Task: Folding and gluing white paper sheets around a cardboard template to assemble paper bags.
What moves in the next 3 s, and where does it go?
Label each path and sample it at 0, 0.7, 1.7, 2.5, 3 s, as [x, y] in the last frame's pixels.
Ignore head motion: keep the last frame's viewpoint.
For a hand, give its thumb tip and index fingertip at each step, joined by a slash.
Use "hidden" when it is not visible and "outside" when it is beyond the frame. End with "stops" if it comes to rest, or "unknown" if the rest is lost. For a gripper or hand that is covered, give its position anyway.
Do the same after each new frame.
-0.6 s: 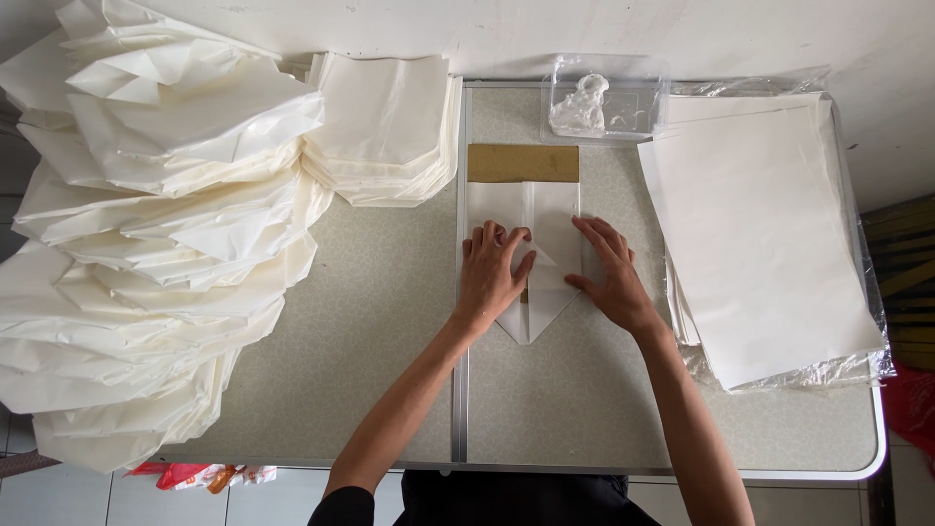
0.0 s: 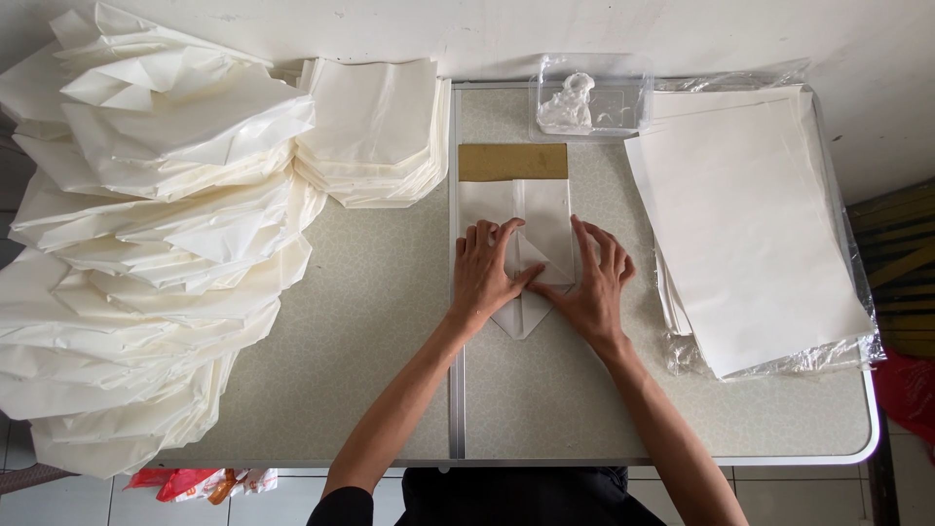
left hand: [544, 269]/[519, 224] [511, 254]/[511, 220] [510, 243]/[491, 188] [473, 289]/[474, 220] [491, 265]/[487, 210]
right hand: [527, 287]/[574, 219] [520, 330]/[557, 255] [476, 274]/[518, 187] [485, 248]/[515, 174] [488, 260]/[508, 192]

